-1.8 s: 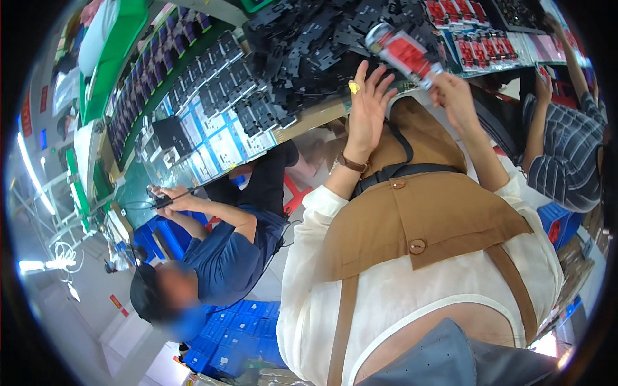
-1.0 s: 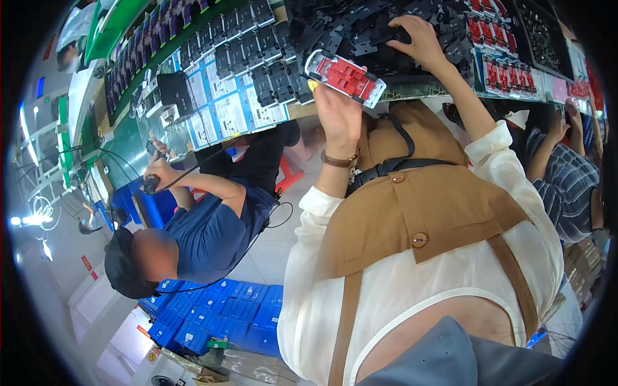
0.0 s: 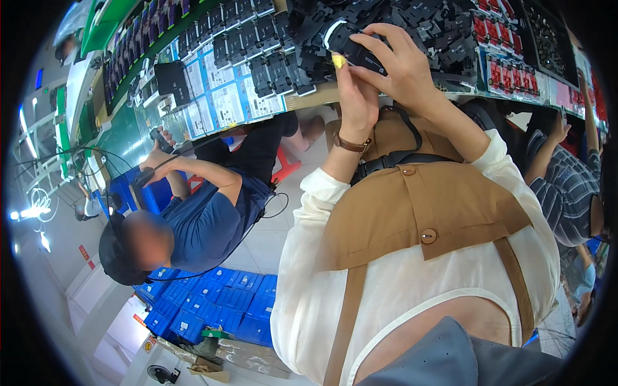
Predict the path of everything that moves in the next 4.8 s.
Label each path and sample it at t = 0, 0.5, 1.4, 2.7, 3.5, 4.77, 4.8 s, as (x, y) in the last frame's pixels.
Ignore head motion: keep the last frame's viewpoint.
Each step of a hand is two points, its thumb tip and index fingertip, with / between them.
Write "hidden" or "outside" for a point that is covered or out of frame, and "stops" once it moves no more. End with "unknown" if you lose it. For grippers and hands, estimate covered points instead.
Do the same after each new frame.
white toy car body with red interior: (355, 48) (355, 54) (358, 52) (266, 36) (231, 56) (226, 45) (226, 45)
black plastic chassis plate: (363, 50) (357, 54) (358, 53) (267, 37) (232, 56) (226, 45) (226, 45)
left hand: (337, 61)/(347, 41) (342, 54)/(343, 39) (352, 54)/(341, 36) (266, 40)/(266, 30) (221, 55)/(219, 50) (344, 47)/(376, 36) (339, 48)/(371, 36)
right hand: (362, 66)/(361, 39) (394, 63)/(386, 44) (383, 72)/(378, 64) (296, 55)/(293, 43) (445, 84)/(442, 80) (451, 58)/(449, 56) (461, 50)/(461, 46)

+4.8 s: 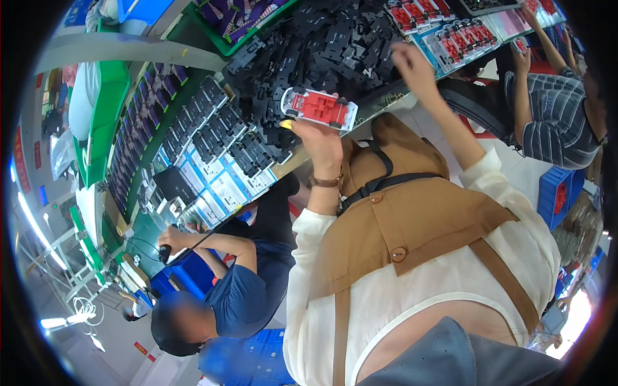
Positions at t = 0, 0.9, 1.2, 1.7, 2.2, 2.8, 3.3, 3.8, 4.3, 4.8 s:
white toy car body with red interior: (319, 108) (329, 120) (335, 117) (333, 123) (317, 116) (307, 117) (301, 125) (297, 129) (294, 130) (289, 128)
black plastic chassis plate: hidden (357, 100) (340, 114) (339, 122) (319, 115) (308, 117) (302, 124) (298, 129) (295, 130) (290, 128)
left hand: (287, 119)/(310, 93) (294, 115)/(324, 91) (317, 104)/(337, 91) (345, 114)/(328, 90) (317, 112)/(305, 94) (305, 108)/(293, 96) (295, 119)/(287, 106) (296, 122)/(283, 110) (292, 123)/(282, 111) (288, 123)/(277, 113)
right hand: (395, 55)/(394, 50) (356, 58)/(355, 55) (336, 73)/(338, 68) (328, 84)/(328, 74) (349, 124)/(338, 103) (345, 134)/(350, 90) (345, 121)/(337, 105) (342, 120)/(333, 105) (351, 111)/(337, 112) (346, 110)/(341, 105)

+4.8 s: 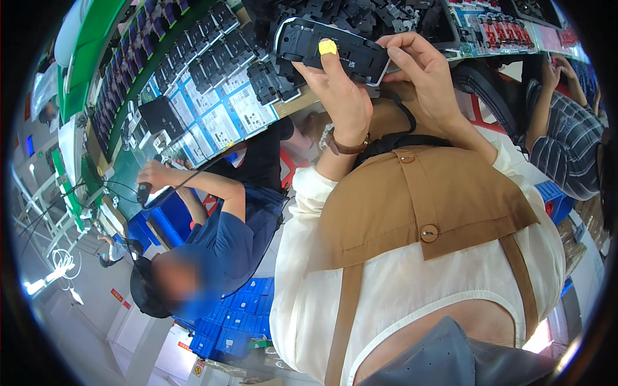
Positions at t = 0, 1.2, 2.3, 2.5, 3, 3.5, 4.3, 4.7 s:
white toy car body with red interior: (332, 51) (346, 49) (199, 82) (196, 83) stops
black plastic chassis plate: (333, 51) (348, 49) (199, 81) (197, 82) (192, 81) stops
white toy car body with red interior: hidden hidden hidden hidden (472, 36) (474, 54) (367, 62) (355, 58)
left hand: (323, 50)/(309, 37) (317, 50)/(302, 34) (194, 82)/(195, 77) (187, 86)/(182, 86) (193, 80)/(193, 74) (268, 45)/(272, 36) (318, 56)/(356, 38) (302, 58)/(341, 32)
right hand: (394, 52)/(388, 46) (382, 68)/(374, 43) (464, 76)/(462, 68) (464, 79)/(460, 74) (457, 49)/(455, 52) (483, 70)/(482, 67) (429, 15)/outside outside

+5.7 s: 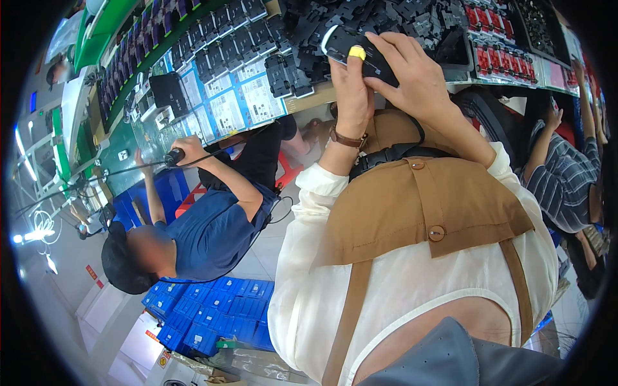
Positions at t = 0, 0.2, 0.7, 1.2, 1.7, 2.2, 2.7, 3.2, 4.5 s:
white toy car body with red interior: (359, 55) (354, 53) (358, 57) (344, 51) (216, 73) (204, 69) (195, 77) stops
black plastic chassis plate: (364, 56) (355, 53) (359, 57) (346, 51) (217, 72) (204, 68) (195, 76) stops
white toy car body with red interior: hidden hidden (484, 62) (484, 62) (484, 62) (484, 62) (484, 62) (484, 62) (352, 58)
left hand: (354, 52)/(348, 36) (340, 50)/(339, 36) (326, 47)/(334, 37) (335, 56)/(334, 51) (213, 76)/(204, 79) (207, 74)/(205, 69) (182, 80)/(180, 81) (269, 31)/(273, 22) (305, 56)/(345, 32)
right hand: (376, 74)/(378, 36) (386, 69)/(390, 35) (388, 63)/(381, 45) (375, 60)/(369, 42) (402, 46)/(394, 38) (462, 84)/(459, 77) (483, 86)/(479, 86) (487, 80)/(484, 82) outside

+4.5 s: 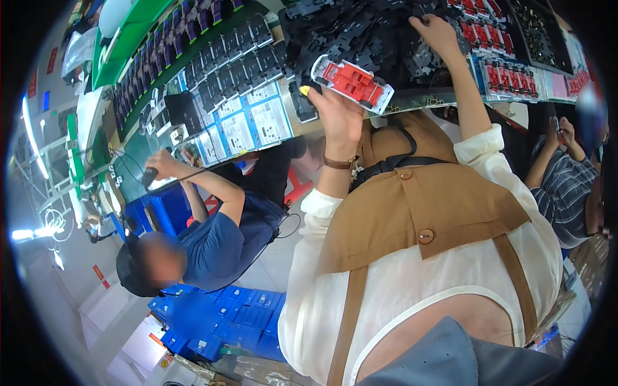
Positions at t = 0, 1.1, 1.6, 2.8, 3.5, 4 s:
white toy car body with red interior: (351, 84) (356, 82) (358, 82) (334, 97) (286, 102) (290, 102)
black plastic chassis plate: (446, 35) (367, 80) (358, 84) (326, 101) (286, 101) (291, 101)
left hand: (302, 89)/(339, 64) (310, 79)/(348, 56) (353, 79)/(348, 64) (311, 92)/(314, 79) (279, 106)/(278, 99) (273, 104)/(266, 97)
right hand: (412, 21)/(424, 17) (389, 100)/(376, 63) (378, 105)/(361, 67) (361, 105)/(358, 100) (423, 90)/(419, 81) (491, 90)/(485, 93)

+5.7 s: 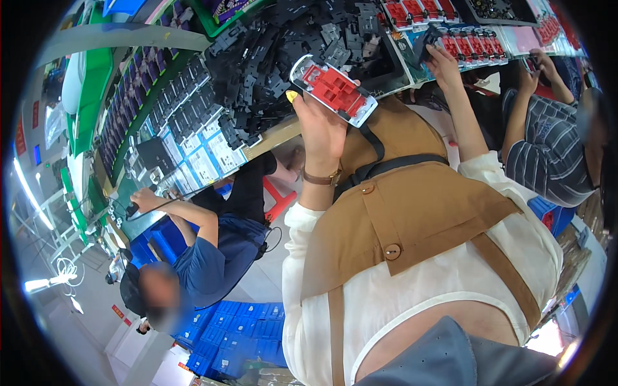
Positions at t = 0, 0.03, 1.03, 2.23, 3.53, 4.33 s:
white toy car body with red interior: (333, 90) (334, 90) (329, 90) (337, 77) (312, 100) (218, 139)
black plastic chassis plate: (428, 43) (427, 41) (371, 56) (332, 86) (298, 110) (217, 138)
left hand: (290, 94)/(327, 71) (291, 92)/(327, 70) (278, 103)/(313, 76) (299, 94)/(316, 67) (277, 110)/(278, 97) (216, 143)/(207, 139)
right hand: (427, 46)/(427, 45) (429, 44)/(428, 43) (386, 68)/(376, 37) (349, 103)/(340, 64) (327, 116)/(319, 103) (374, 70)/(367, 63)

